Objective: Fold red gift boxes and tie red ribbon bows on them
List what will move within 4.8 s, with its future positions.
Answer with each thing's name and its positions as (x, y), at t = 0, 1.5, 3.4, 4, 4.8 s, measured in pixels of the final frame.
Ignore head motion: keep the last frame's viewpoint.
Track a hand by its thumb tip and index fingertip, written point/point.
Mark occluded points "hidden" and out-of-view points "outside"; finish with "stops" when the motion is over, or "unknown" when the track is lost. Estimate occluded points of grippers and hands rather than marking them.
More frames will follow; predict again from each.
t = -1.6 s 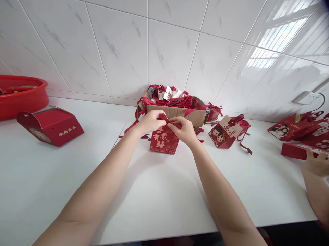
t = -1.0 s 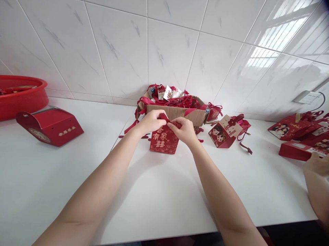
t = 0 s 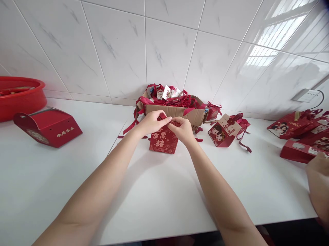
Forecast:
red gift box with gold floral pattern: (164, 137) (163, 138) hidden (216, 132) (216, 132)
red gift box with rounded flaps: (49, 128) (49, 128) (49, 128) (55, 125) (100, 132)
red satin ribbon: hidden hidden (182, 136) (182, 136) (168, 143)
left hand: (172, 119)/(165, 123) (166, 122)/(164, 120) (160, 109)/(162, 102) (76, 130)/(21, 119) (107, 139)/(102, 131)

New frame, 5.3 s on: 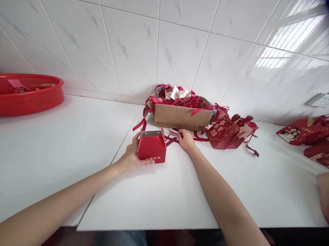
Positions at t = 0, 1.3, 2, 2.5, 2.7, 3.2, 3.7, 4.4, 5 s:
red gift box with rounded flaps: (152, 147) (159, 165) (162, 168) (163, 170) (163, 170) (163, 171) (163, 171) (164, 173) (163, 174)
red satin ribbon: (180, 137) (208, 148) (201, 159) (202, 160) (201, 162) (202, 160) (203, 153) (200, 155) (195, 168)
left hand: (154, 158)/(145, 131) (151, 158)/(160, 145) (152, 158)/(160, 141) (154, 159)/(162, 143) (154, 160)/(162, 143) (153, 160)/(162, 143) (154, 161)/(163, 144) (154, 164)/(164, 147) (154, 165)/(164, 148)
right hand: (179, 135)/(177, 136) (205, 148)/(202, 148) (199, 166)/(195, 167) (193, 163)/(190, 164) (189, 165)/(186, 166) (193, 163)/(189, 163) (190, 169)/(181, 167) (182, 171)/(178, 170) (181, 169)/(177, 167)

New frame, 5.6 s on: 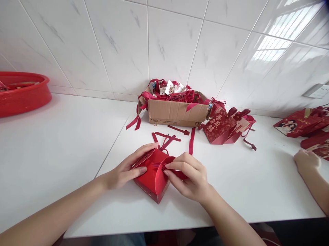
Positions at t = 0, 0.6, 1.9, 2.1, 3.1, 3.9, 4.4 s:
red gift box with rounded flaps: (154, 176) (155, 176) (160, 186) stops
red satin ribbon: (181, 174) (185, 174) (188, 163) (177, 159) (165, 191) stops
left hand: (146, 166)/(157, 147) (146, 167)/(157, 147) (148, 171)/(161, 156) (147, 162)/(153, 160) (147, 160)/(150, 151) (147, 164)/(153, 154) (143, 171)/(156, 151)
right hand: (169, 171)/(166, 170) (167, 172)/(164, 160) (244, 137)/(236, 122) (219, 142)/(205, 127) (165, 180)/(154, 158) stops

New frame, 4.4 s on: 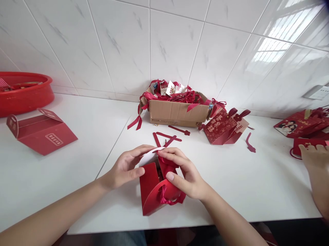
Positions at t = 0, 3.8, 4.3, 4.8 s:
red gift box with rounded flaps: (158, 184) (165, 163) stops
red satin ribbon: (164, 190) (168, 165) stops

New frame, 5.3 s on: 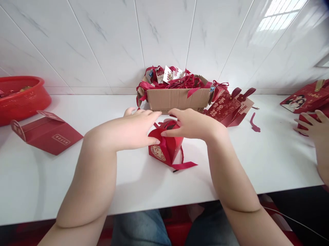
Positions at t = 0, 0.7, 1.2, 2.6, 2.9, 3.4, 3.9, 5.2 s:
red gift box with rounded flaps: (166, 143) (170, 135) (167, 134) stops
red satin ribbon: (167, 147) (160, 132) (167, 123) (168, 121) (168, 121) (156, 112) (170, 97) (175, 102)
left hand: (161, 140)/(162, 122) (162, 137)/(158, 134) (147, 130)/(141, 129) unknown
right hand: (164, 135)/(169, 121) (182, 119)/(179, 119) (189, 121)/(185, 117) (203, 79)/(198, 92) (200, 74)/(192, 87) (205, 70)/(197, 83) (170, 100)/(165, 84) (174, 96)/(172, 95)

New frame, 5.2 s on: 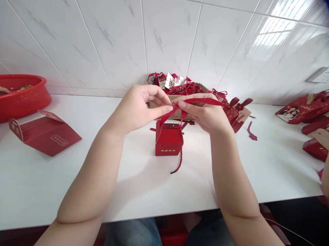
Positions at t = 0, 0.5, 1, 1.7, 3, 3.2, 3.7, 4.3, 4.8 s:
red gift box with rounded flaps: (169, 139) (169, 139) (169, 139) (169, 139) (168, 132) stops
red satin ribbon: (176, 108) (173, 110) (180, 109) (176, 97) (172, 113) (169, 114) (168, 119) (168, 122) (169, 125)
left hand: (177, 110)/(172, 108) (178, 101)/(175, 108) (181, 113)/(179, 105) (180, 93)/(179, 95) (146, 100)/(144, 101) (143, 104)/(140, 104) (137, 114)/(134, 112) (148, 111)/(143, 99) (168, 137)/(169, 121)
right hand: (178, 104)/(176, 103) (179, 114)/(179, 118) (182, 102)/(177, 107) (185, 98)/(184, 102) (195, 120)/(206, 121) (197, 121)/(208, 122) (206, 125)/(213, 123) (210, 108)/(212, 103) (174, 138)/(170, 117)

